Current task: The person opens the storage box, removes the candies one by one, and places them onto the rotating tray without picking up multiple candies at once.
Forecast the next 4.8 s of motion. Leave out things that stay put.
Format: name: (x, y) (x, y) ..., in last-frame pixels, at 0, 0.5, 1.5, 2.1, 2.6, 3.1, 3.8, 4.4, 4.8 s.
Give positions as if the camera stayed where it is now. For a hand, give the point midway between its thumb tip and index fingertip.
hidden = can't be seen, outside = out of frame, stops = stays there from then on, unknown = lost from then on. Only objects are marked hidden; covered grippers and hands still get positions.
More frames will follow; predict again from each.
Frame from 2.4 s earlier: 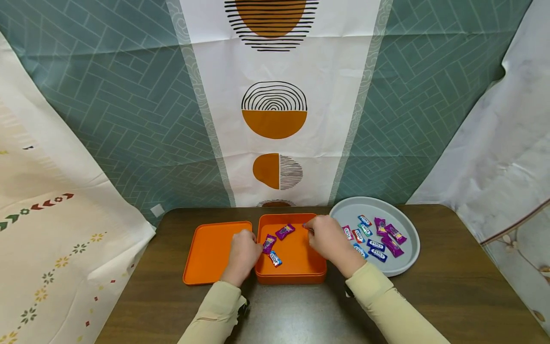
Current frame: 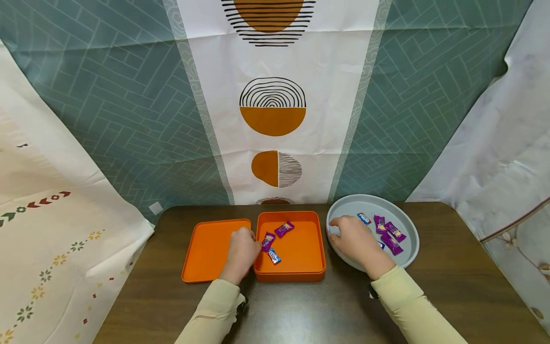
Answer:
purple wrapped candy: (284, 228) (284, 228) (287, 234) (291, 245) (298, 232) (321, 204) (337, 214) (337, 219) (337, 220)
right hand: (327, 231) (284, 230) (287, 242) (292, 246) (297, 236) (318, 207) (336, 219) (335, 221) (311, 217)

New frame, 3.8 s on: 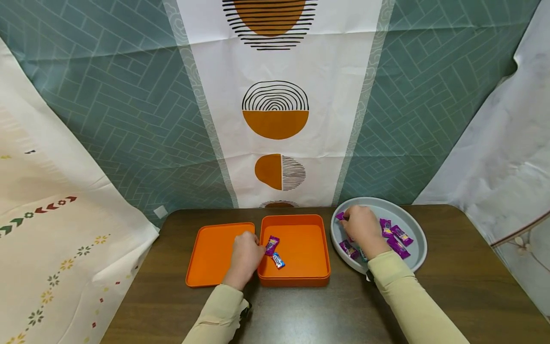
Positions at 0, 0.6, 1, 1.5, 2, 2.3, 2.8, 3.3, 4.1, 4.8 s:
blue and white wrapped candy: (278, 260) (278, 260) (278, 260) (278, 260) (274, 262) (274, 264) hidden hidden hidden (333, 210)
right hand: (341, 222) (340, 224) (316, 221) (273, 250) (271, 260) (270, 263) (274, 263) (284, 262) (289, 252) (329, 210)

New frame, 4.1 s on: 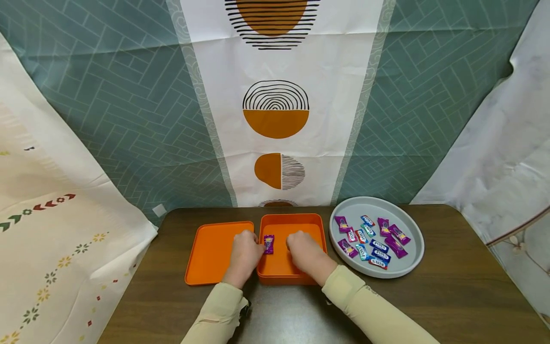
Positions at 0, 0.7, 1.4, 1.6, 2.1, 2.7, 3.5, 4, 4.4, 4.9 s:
blue and white wrapped candy: hidden (332, 209) (352, 217) (350, 221) stops
purple wrapped candy: (268, 245) (268, 245) (268, 245) (268, 245) (268, 245) (269, 241) (281, 260) (287, 259) (302, 235) (374, 204)
right hand: (288, 251) (328, 209) (349, 215) (348, 217) (316, 213) (267, 254) (282, 263) (287, 260) (301, 240) (373, 210)

